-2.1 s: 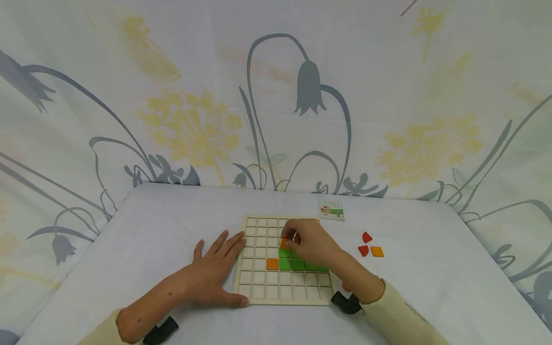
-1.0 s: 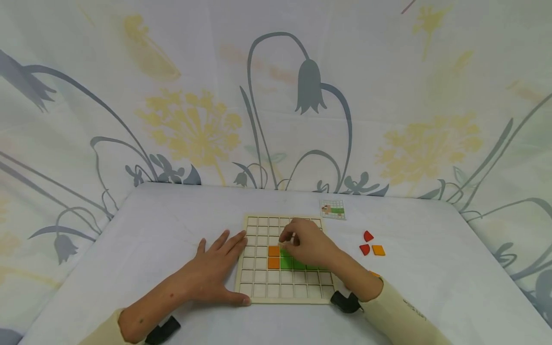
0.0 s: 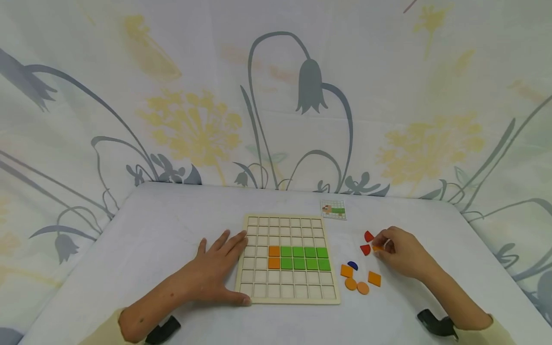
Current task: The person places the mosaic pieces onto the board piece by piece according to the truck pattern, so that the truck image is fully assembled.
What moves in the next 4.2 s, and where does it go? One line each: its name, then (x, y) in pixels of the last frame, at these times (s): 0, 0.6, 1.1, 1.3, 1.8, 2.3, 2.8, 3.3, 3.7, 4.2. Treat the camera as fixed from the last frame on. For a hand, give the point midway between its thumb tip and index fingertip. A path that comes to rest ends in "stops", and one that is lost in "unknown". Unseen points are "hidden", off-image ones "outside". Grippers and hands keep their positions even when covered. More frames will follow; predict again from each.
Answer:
orange square tile: (378, 249) (378, 252) (326, 240) (298, 237) (276, 234) (274, 240) stops
orange square tile: (374, 279) (374, 279) (374, 279) (374, 279) (374, 279) (374, 279) (374, 279) (373, 277) (374, 272) (323, 255)
right hand: (375, 249) (373, 253) (326, 239) (300, 237) (277, 231) (279, 235) (331, 248) (370, 272) (369, 270) (320, 256)

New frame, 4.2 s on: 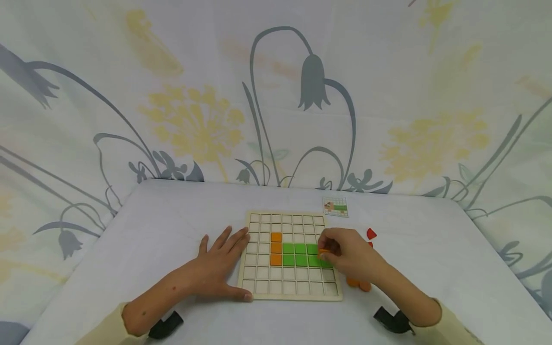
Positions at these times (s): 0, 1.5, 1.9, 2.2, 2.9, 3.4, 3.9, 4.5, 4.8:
orange square tile: (325, 253) (264, 259) stops
orange square tile: (349, 268) (349, 268) (348, 268) (348, 267) (343, 266) (295, 254) (254, 252) (251, 259) (251, 259)
right hand: (322, 253) (273, 254) (318, 257) (343, 265) (344, 262) (297, 253) (259, 249) (255, 253) (267, 249)

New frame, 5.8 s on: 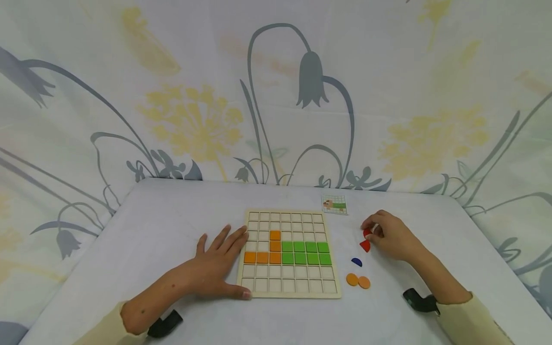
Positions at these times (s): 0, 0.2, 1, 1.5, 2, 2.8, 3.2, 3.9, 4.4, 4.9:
red quarter-circle tile: (367, 232) (366, 233) (311, 230) (271, 231) (262, 236) stops
red quarter-circle tile: (366, 245) (366, 245) (366, 245) (366, 245) (366, 245) (366, 246) (366, 246) (338, 230) (289, 231) (253, 242)
right hand: (365, 233) (366, 234) (313, 228) (274, 228) (266, 232) (342, 232) (366, 241) (336, 234) (292, 232) (259, 238)

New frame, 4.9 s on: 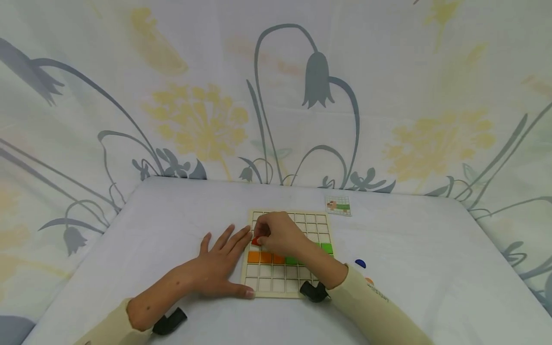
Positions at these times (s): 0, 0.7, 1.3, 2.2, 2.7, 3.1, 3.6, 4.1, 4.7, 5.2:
blue semicircle tile: (361, 263) (361, 263) (361, 263) (345, 250) (307, 241) (276, 245) (264, 245) stops
right hand: (262, 238) (261, 241) (344, 248) (347, 252) (308, 241) (279, 244) (266, 242) (265, 245) (279, 239) (347, 257)

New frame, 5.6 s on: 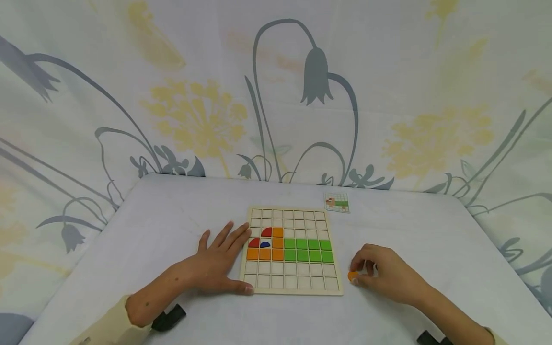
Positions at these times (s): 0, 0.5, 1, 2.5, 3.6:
orange round tile: (353, 276) (346, 271) (298, 260) (264, 267) (264, 267)
right hand: (352, 275) (347, 270) (299, 260) (355, 273) unknown

